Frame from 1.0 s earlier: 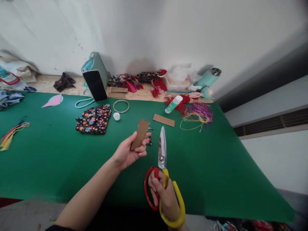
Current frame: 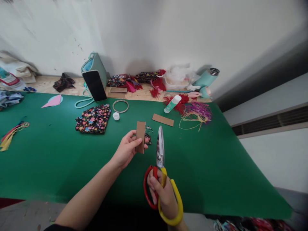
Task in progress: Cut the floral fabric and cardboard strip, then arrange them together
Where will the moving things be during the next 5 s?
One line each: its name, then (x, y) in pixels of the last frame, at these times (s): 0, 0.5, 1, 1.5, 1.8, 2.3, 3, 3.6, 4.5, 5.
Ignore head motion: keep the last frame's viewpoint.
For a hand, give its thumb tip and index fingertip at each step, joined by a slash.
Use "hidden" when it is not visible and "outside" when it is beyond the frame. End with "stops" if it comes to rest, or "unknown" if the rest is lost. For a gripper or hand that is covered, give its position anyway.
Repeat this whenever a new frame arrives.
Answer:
scissors with red and yellow handles: (161, 169) (161, 170) (160, 170) (160, 170) (160, 170) (167, 159) (164, 125) (167, 126) (174, 127) (180, 127)
cardboard strip covered with floral fabric: (140, 137) (140, 135) (140, 137) (139, 138) (138, 137) (139, 136) (141, 138) (142, 138) (145, 139) (149, 136)
left hand: (146, 138)/(142, 134) (145, 138)/(140, 126) (147, 140)/(142, 128) (146, 139)/(141, 139) (144, 137)/(139, 140) (146, 139)/(141, 135) (148, 140)/(144, 141) (149, 143)/(146, 135) (151, 147)/(147, 129) (152, 146)/(149, 132)
right hand: (150, 173)/(152, 187) (149, 174)/(151, 186) (148, 174)/(152, 187) (148, 173)/(151, 188) (148, 173)/(151, 188) (151, 162)/(156, 168) (147, 132)/(151, 129) (150, 131)/(154, 129) (155, 128)/(160, 129) (160, 126)/(165, 128)

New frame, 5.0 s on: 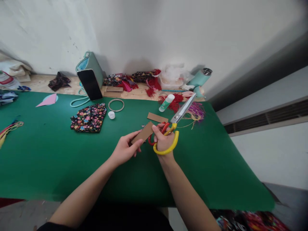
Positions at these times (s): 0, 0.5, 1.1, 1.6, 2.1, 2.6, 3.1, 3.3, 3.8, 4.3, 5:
scissors with red and yellow handles: (172, 125) (175, 126) (177, 126) (174, 127) (171, 128) (170, 129) (166, 129) (165, 129) (161, 132) (168, 132) (151, 172)
cardboard strip covered with floral fabric: (142, 134) (144, 135) (144, 136) (143, 138) (141, 139) (141, 142) (139, 146) (138, 147) (136, 150) (134, 136) (134, 133)
left hand: (145, 143)/(143, 130) (137, 130)/(138, 136) (140, 134)/(138, 139) (137, 134)/(137, 141) (135, 135)/(137, 139) (137, 136)/(137, 140) (136, 136)/(137, 140) (136, 136)/(137, 140) (135, 134)/(136, 141) (137, 135)/(132, 127) (135, 132)/(131, 133)
right hand: (153, 124)/(159, 126) (156, 125)/(162, 128) (156, 126)/(162, 128) (153, 128)/(159, 129) (151, 129)/(157, 130) (150, 130)/(155, 131) (146, 132)/(152, 133) (145, 133)/(150, 133) (141, 136)/(147, 136) (150, 135)/(149, 137) (170, 186)/(140, 184)

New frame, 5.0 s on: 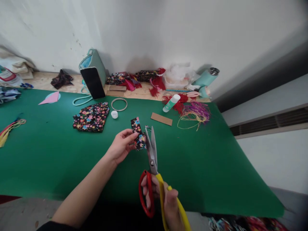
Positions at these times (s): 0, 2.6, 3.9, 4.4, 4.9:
scissors with red and yellow handles: (155, 175) hidden (148, 176) (148, 173) (148, 171)
cardboard strip covered with floral fabric: (138, 133) (139, 137) (141, 139) (141, 140) (142, 142)
left hand: (140, 133)/(135, 134) (142, 135)/(135, 138) (143, 137)/(136, 140) (142, 137)/(137, 141) (145, 140)/(137, 142)

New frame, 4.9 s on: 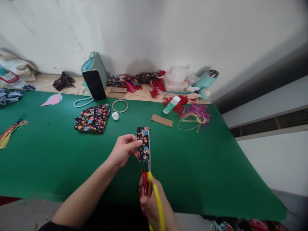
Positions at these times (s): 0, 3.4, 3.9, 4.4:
scissors with red and yellow handles: (148, 173) (151, 179) stops
cardboard strip covered with floral fabric: (143, 144) (139, 132) stops
right hand: (142, 201)/(140, 187) (155, 203)/(143, 195) unknown

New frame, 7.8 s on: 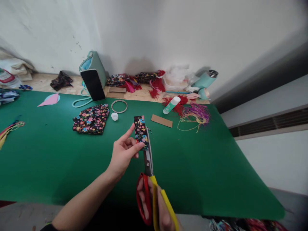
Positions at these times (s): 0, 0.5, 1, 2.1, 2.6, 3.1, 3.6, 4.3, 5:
scissors with red and yellow handles: (151, 176) (152, 171) hidden (152, 169) (153, 169) (158, 168) (164, 168) (160, 168) (153, 174)
cardboard strip covered with floral fabric: (141, 133) (147, 138) (146, 139) (149, 141) (149, 142) (151, 145) (142, 136) (142, 145) (137, 141)
left hand: (145, 143)/(134, 123) (150, 148)/(139, 126) (150, 148)/(140, 127) (152, 151)/(143, 129) (152, 152)/(144, 131) (154, 155)/(148, 134) (142, 140)/(138, 141) (142, 140)/(139, 127) (137, 140)/(144, 129)
right hand: (165, 222)/(138, 187) (152, 200)/(139, 180) unknown

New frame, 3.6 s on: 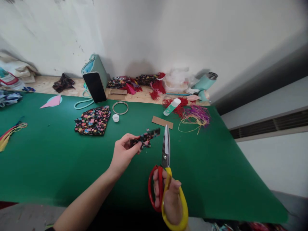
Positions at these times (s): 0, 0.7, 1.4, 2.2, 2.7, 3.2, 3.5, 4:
scissors with red and yellow handles: (166, 169) (163, 169) (156, 175) (160, 172) (164, 163) (167, 166) (166, 167) (164, 161)
cardboard strip covered with floral fabric: (144, 137) (144, 146) (139, 142) (139, 149) (142, 152) (142, 155) (142, 156) (143, 152)
left hand: (144, 142)/(140, 142) (144, 141)/(140, 128) (139, 141)/(145, 131) (148, 144)/(143, 141) (147, 143)/(146, 140) (146, 144)/(145, 138) (145, 145)/(145, 137) (150, 149)/(148, 145)
right hand: (179, 181)/(155, 179) (164, 188)/(149, 177) (164, 206)/(143, 182) (143, 183)/(145, 175) (143, 164)/(148, 161) (143, 166)/(149, 163) (143, 167)/(149, 163) (144, 163)/(149, 159)

